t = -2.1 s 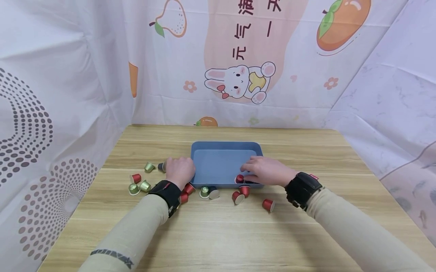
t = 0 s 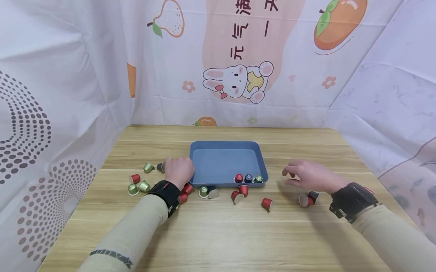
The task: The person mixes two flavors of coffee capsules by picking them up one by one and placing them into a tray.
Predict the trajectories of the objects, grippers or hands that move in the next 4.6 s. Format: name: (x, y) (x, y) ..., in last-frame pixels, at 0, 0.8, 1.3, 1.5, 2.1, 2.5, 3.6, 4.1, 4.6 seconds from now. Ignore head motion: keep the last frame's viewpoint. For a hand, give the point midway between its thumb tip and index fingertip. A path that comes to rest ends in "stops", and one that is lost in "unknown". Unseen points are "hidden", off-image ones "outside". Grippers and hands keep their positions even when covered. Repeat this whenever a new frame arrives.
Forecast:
red coffee capsule: (305, 200) (305, 200) (304, 199) (304, 198) (303, 189) (301, 185) (290, 176) (282, 173) (276, 171)
right hand: (290, 181) (298, 199) (302, 202) (304, 201) (305, 197) (299, 192) (291, 183) (283, 181) (278, 177)

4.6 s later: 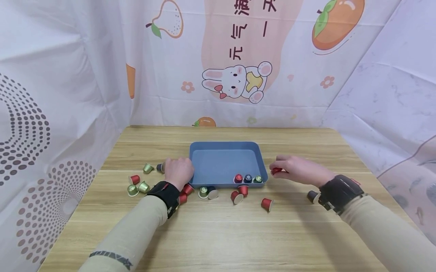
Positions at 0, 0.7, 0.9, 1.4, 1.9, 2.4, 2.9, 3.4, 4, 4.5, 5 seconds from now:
red coffee capsule: (276, 171) (267, 169) (262, 169) (252, 170) (245, 171) (238, 173) (233, 175) (229, 177) stops
right hand: (277, 177) (269, 175) (265, 174) (254, 175) (248, 177) (241, 179) (235, 178) (232, 178) stops

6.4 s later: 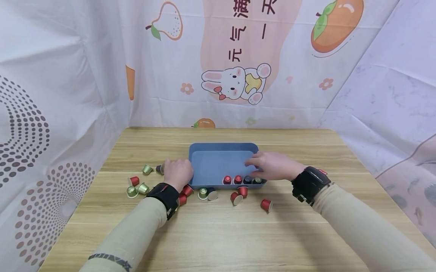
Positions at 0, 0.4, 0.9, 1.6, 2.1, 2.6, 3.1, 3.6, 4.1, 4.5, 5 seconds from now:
dark blue coffee capsule: hidden hidden (313, 197) (313, 197) (313, 197) (313, 197) (313, 197) (313, 199) (308, 190) (303, 185) (294, 177)
right hand: (253, 173) (263, 173) (275, 174) (291, 178) (301, 183) (306, 188) (309, 196) (311, 198) (312, 199) (306, 193) (298, 185)

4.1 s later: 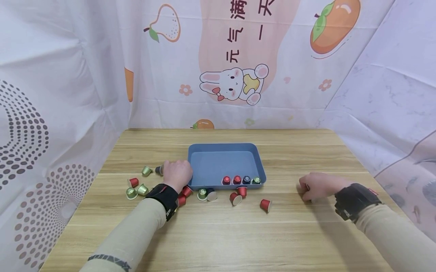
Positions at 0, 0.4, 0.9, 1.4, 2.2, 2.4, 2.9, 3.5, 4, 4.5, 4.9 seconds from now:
dark blue coffee capsule: (307, 188) (302, 184) (293, 176) (284, 172) (271, 167) (269, 168) (261, 167) (255, 170) (253, 172) stops
right hand: (311, 198) (305, 192) (297, 183) (285, 179) (273, 173) (270, 174) (263, 172) (258, 172) stops

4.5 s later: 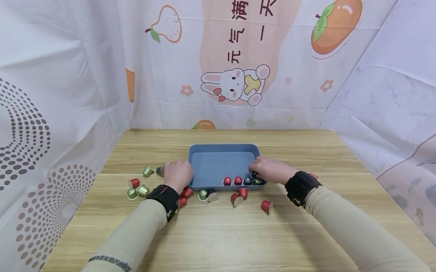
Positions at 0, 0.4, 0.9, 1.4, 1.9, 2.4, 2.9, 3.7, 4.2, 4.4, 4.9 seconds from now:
right hand: (258, 176) (258, 176) (258, 173) (260, 170) (261, 173) (262, 179) (265, 183) (265, 190) (264, 199) (264, 202) (266, 207)

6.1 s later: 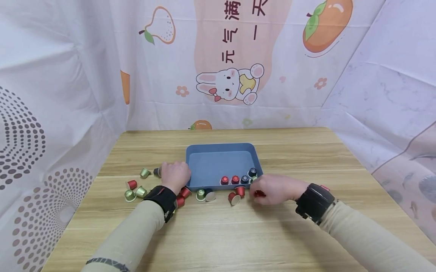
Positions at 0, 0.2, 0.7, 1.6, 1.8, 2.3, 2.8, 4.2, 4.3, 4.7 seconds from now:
red coffee capsule: (260, 194) (257, 192) (254, 187) (250, 179) (249, 177) (245, 173) (245, 169) (241, 172) stops
right hand: (260, 201) (258, 199) (255, 194) (251, 185) (250, 183) (247, 179) (246, 174) stops

